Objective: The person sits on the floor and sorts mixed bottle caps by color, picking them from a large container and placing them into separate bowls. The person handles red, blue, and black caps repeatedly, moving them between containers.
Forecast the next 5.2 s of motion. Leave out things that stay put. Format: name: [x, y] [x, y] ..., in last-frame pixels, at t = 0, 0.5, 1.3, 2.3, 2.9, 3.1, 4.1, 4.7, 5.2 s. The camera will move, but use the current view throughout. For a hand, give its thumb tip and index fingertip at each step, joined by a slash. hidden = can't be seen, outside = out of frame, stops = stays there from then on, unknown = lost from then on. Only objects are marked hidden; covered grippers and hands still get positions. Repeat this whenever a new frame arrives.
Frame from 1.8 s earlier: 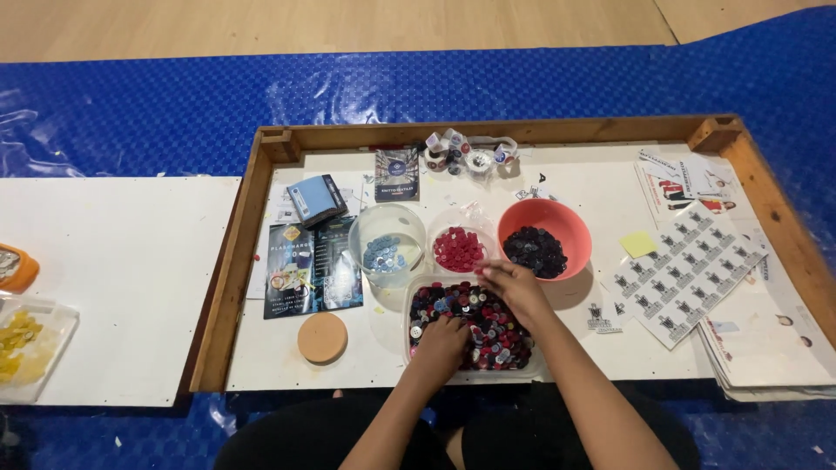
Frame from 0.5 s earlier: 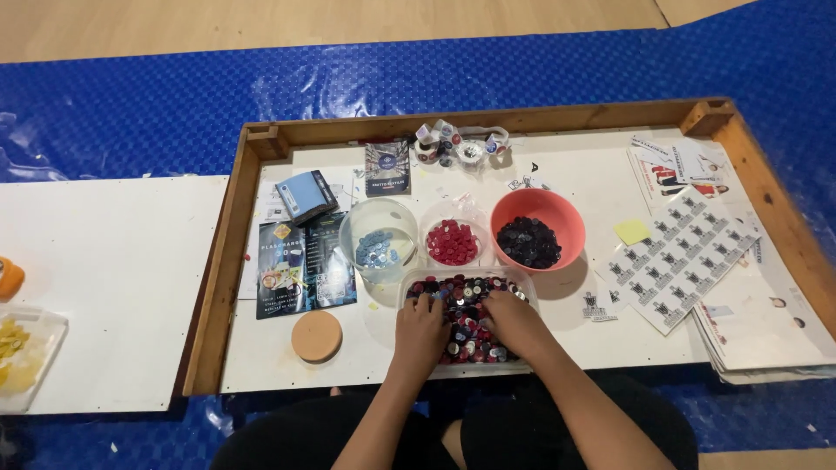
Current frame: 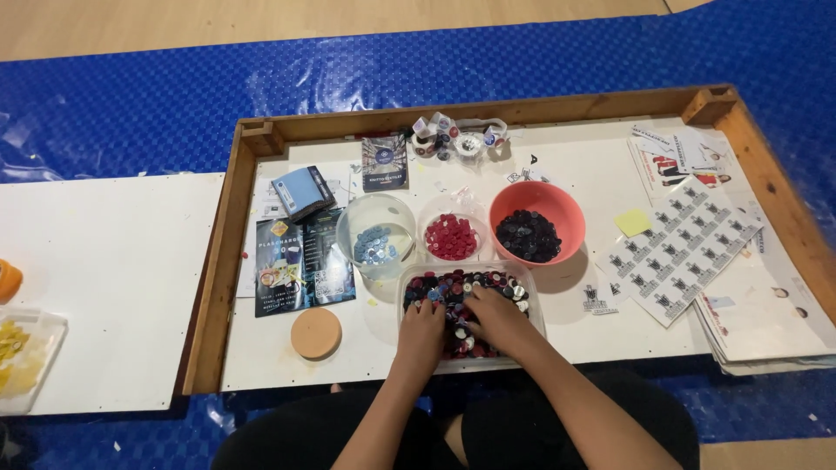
black button: hidden [467, 307] [473, 295] [506, 258] hidden hidden hidden hidden hidden
left hand: [435, 328]/[438, 316] [437, 327]/[439, 316] [461, 317]/[456, 314] [462, 323]/[452, 311] [448, 327]/[445, 315] [445, 328]/[445, 312] [450, 336]/[445, 315] [454, 327]/[446, 318] [451, 334]/[440, 301]
right hand: [470, 328]/[467, 310] [466, 315]/[463, 310] [473, 301]/[472, 294] [505, 266]/[504, 260] [474, 327]/[474, 320] [480, 319]/[490, 320] [483, 293]/[477, 291] [479, 293]/[477, 287] [479, 303]/[476, 281]

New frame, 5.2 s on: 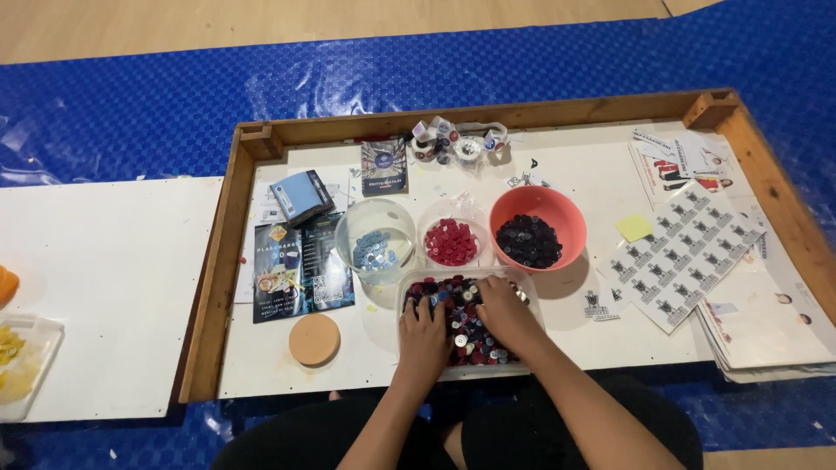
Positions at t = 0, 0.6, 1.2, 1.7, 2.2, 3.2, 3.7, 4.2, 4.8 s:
black button: hidden hidden hidden [475, 300] [482, 289] [541, 251] [546, 247] [544, 248] [552, 246]
left hand: [451, 340]/[440, 307] [458, 354]/[456, 315] stops
right hand: [479, 309]/[476, 286] [499, 315]/[495, 306] [479, 312]/[475, 306] [481, 302]/[476, 295] [492, 282]/[480, 281] [545, 250]/[540, 242] [548, 250]/[544, 238] [550, 247]/[541, 238] [556, 253]/[549, 238]

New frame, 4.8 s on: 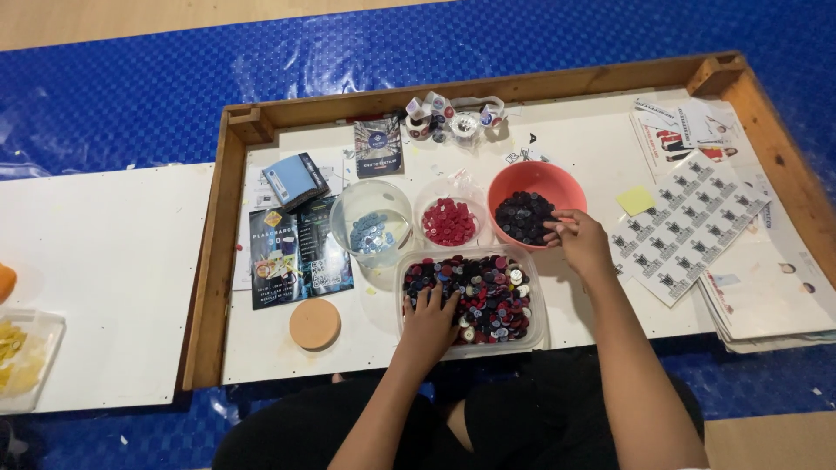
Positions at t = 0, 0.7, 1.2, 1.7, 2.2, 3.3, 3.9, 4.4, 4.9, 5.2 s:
red button: hidden hidden hidden hidden hidden [464, 291] [456, 280] [453, 208] [443, 194] hidden
left hand: [456, 330]/[457, 294] [457, 329]/[457, 294] [456, 329]/[457, 293] [457, 330]/[458, 293] [458, 328]/[457, 294] [471, 300]/[462, 284] [452, 280]/[451, 279] [436, 223]/[441, 227] [436, 209]/[440, 203] [443, 245]/[450, 237]
right hand: [557, 228]/[549, 213] [503, 256]/[494, 242] [553, 226]/[550, 207] [560, 225]/[557, 200] [489, 286]/[487, 277] [471, 288]/[464, 286] [467, 281]/[461, 276] [473, 282]/[469, 276] [474, 283]/[468, 279] [473, 256]/[471, 248]

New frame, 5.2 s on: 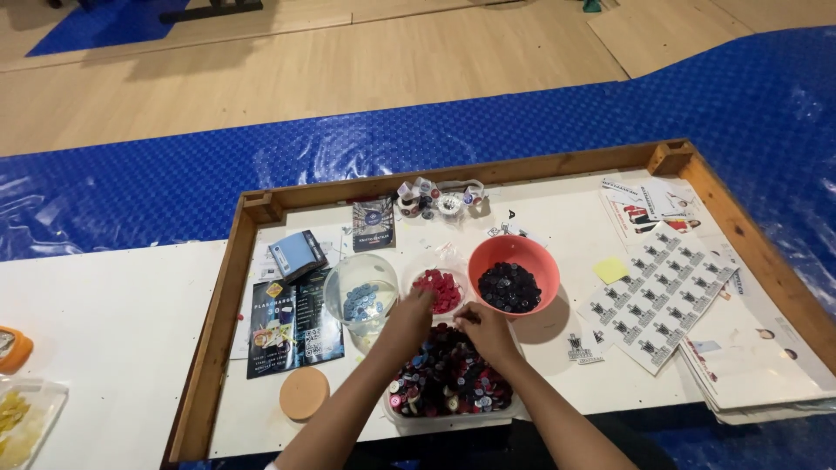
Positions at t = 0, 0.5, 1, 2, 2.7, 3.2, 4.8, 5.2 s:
left hand: [428, 312]/[434, 304] [452, 394]/[445, 363] [424, 378]/[432, 372] [429, 368]/[429, 361] [433, 360]/[432, 360] [440, 356]/[437, 349] unknown
right hand: [455, 322]/[454, 314] [456, 312]/[448, 283] [456, 378]/[455, 363] [460, 354]/[460, 357] [508, 303]/[500, 292] [477, 320]/[471, 312] [465, 332]/[463, 332] [463, 339]/[464, 343]

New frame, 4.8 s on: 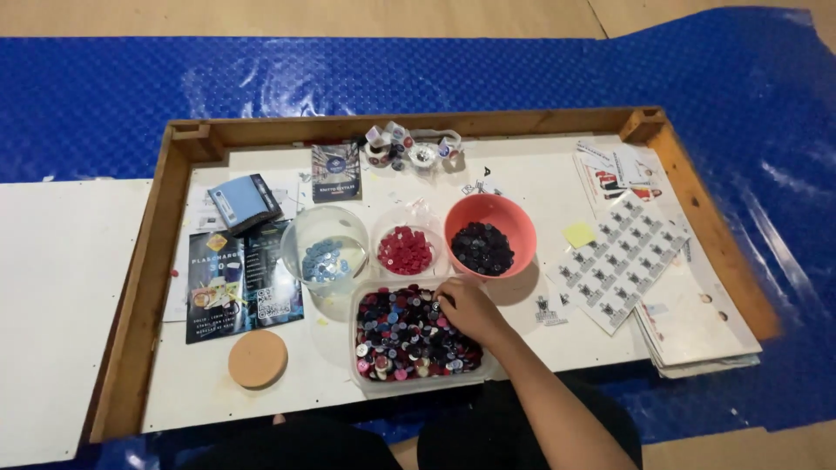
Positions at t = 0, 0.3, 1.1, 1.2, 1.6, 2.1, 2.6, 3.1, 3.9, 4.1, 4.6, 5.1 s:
black button: hidden hidden hidden hidden hidden [421, 315] [421, 319] [425, 333] [484, 262] [495, 256] hidden hidden
right hand: [439, 301]/[437, 300] [436, 307]/[437, 311] [383, 340]/[379, 330] [381, 344]/[376, 330] [393, 344]/[394, 340] [420, 317]/[419, 316] [423, 319]/[421, 329] [426, 331]/[426, 336] [489, 268]/[483, 257] [501, 262]/[494, 251] [453, 298]/[453, 295] [439, 335]/[443, 331]

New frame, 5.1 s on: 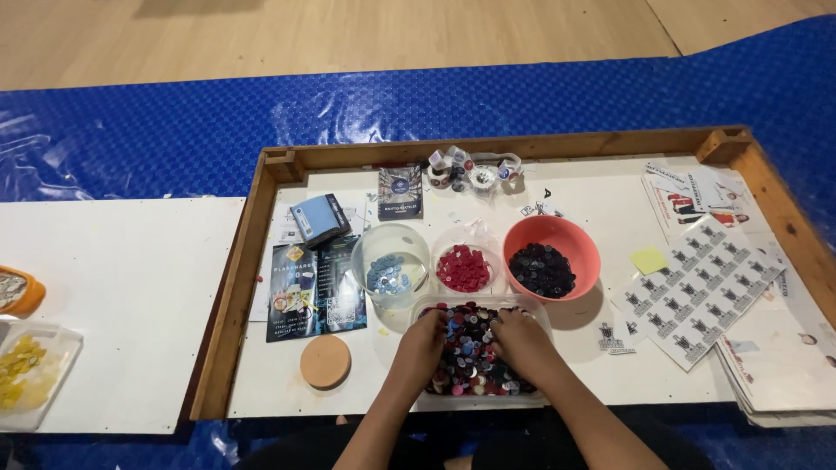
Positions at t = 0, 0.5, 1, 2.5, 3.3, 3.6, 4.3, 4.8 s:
black button: hidden hidden [484, 326] [466, 329] [539, 274] hidden hidden hidden
left hand: [440, 334]/[448, 322] [437, 340]/[433, 346] [457, 350]/[463, 341] [465, 336]/[468, 327] [468, 332]/[468, 324] [466, 329]/[470, 321] [465, 331]/[465, 322] [466, 331]/[465, 326]
right hand: [494, 344]/[498, 341] [461, 345]/[459, 346] [483, 327]/[483, 326] [471, 334]/[466, 323] [538, 286]/[535, 274] [503, 301]/[502, 289] [556, 275]/[557, 266] [538, 288]/[551, 260]

